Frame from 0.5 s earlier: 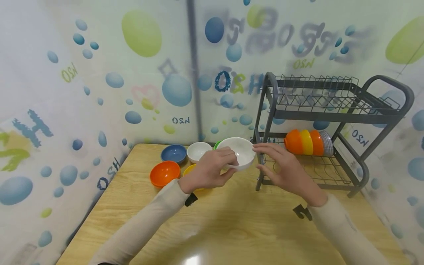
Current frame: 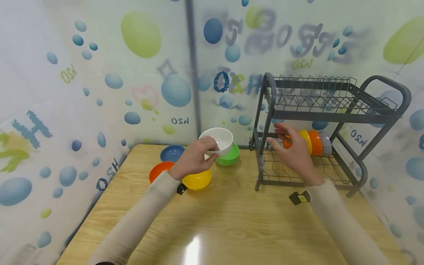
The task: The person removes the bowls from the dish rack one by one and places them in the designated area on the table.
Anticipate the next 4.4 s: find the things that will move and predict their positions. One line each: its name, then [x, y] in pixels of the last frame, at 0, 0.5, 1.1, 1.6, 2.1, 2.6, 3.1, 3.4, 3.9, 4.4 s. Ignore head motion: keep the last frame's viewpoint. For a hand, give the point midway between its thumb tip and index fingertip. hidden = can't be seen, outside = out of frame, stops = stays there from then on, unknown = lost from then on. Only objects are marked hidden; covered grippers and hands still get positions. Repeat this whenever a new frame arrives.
white bowl: [217, 141] [204, 138] [200, 143] [199, 146] stops
left hand: [214, 155] [201, 149] [199, 152] [198, 157] [199, 159] [203, 156] [216, 146] [230, 142] [255, 128] [267, 119]
right hand: [268, 132] [264, 124] [264, 124] [263, 124] [263, 124] [263, 124] [263, 124] [264, 124] [269, 123] [286, 127]

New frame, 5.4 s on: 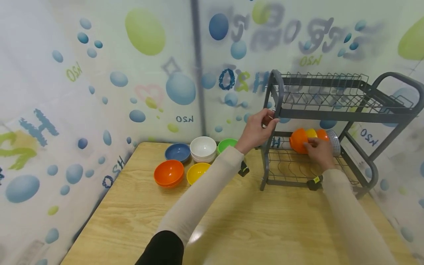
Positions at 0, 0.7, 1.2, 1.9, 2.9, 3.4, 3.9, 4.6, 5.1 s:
orange bowl: [299, 141] [298, 140] [297, 138] [296, 137] [291, 146] [282, 153] [269, 161] [254, 161] [237, 151]
left hand: [274, 119] [274, 119] [273, 119] [273, 119] [271, 122] [266, 143] [262, 173] [245, 175] [228, 166]
right hand: [304, 141] [305, 140] [304, 140] [304, 141] [301, 152] [293, 162] [279, 170] [261, 170] [264, 147]

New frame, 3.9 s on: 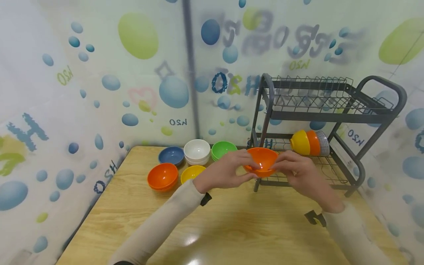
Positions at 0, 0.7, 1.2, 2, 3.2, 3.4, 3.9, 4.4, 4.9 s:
orange bowl: [262, 161] [247, 162] [230, 153] [196, 141] [162, 170] stops
left hand: [255, 174] [238, 176] [222, 167] [191, 155] [161, 182] [162, 184] [162, 186] [166, 185] [181, 175]
right hand: [272, 170] [254, 171] [257, 148] [261, 125] stops

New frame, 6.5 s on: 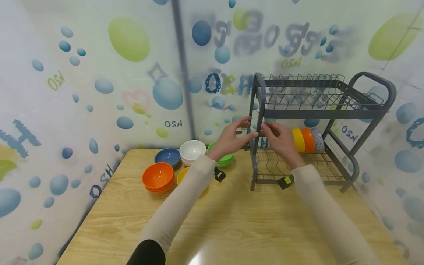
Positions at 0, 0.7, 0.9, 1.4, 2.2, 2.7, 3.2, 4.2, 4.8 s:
yellow bowl: [298, 140] [298, 140] [294, 139] [294, 139] [294, 138] [292, 139] [286, 141] [278, 143] [276, 147]
left hand: [251, 125] [261, 122] [261, 123] [261, 124] [262, 124] [261, 124] [261, 124] [261, 124] [256, 126]
right hand: [259, 124] [288, 128] [295, 130] [298, 139] [301, 139] [300, 140] [293, 144] [288, 148] [288, 153]

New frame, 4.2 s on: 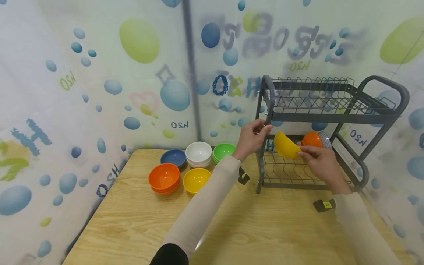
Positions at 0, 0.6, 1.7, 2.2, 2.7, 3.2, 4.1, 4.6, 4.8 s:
yellow bowl: [287, 146] [286, 151] [268, 167] [258, 168] [245, 158] [220, 151] [199, 165] [199, 175] [199, 176]
left hand: [269, 127] [264, 129] [256, 180] [246, 183] [237, 173] [215, 166] [195, 180] [193, 189] [193, 191]
right hand: [295, 151] [296, 157] [275, 178] [264, 179] [258, 168] [267, 143] [264, 126] stops

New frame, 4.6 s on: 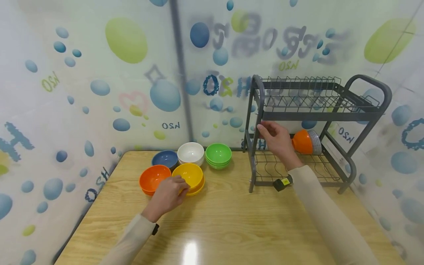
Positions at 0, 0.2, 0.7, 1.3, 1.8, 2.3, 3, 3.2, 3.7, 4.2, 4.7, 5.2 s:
left hand: [185, 191] [185, 192] [188, 194] [190, 193] [198, 183] [217, 165] [243, 138] [246, 129] [255, 121] stops
right hand: [255, 125] [255, 125] [254, 125] [255, 125] [255, 125] [255, 125] [256, 125] [258, 125] [274, 131] [295, 131] [306, 137] [307, 141]

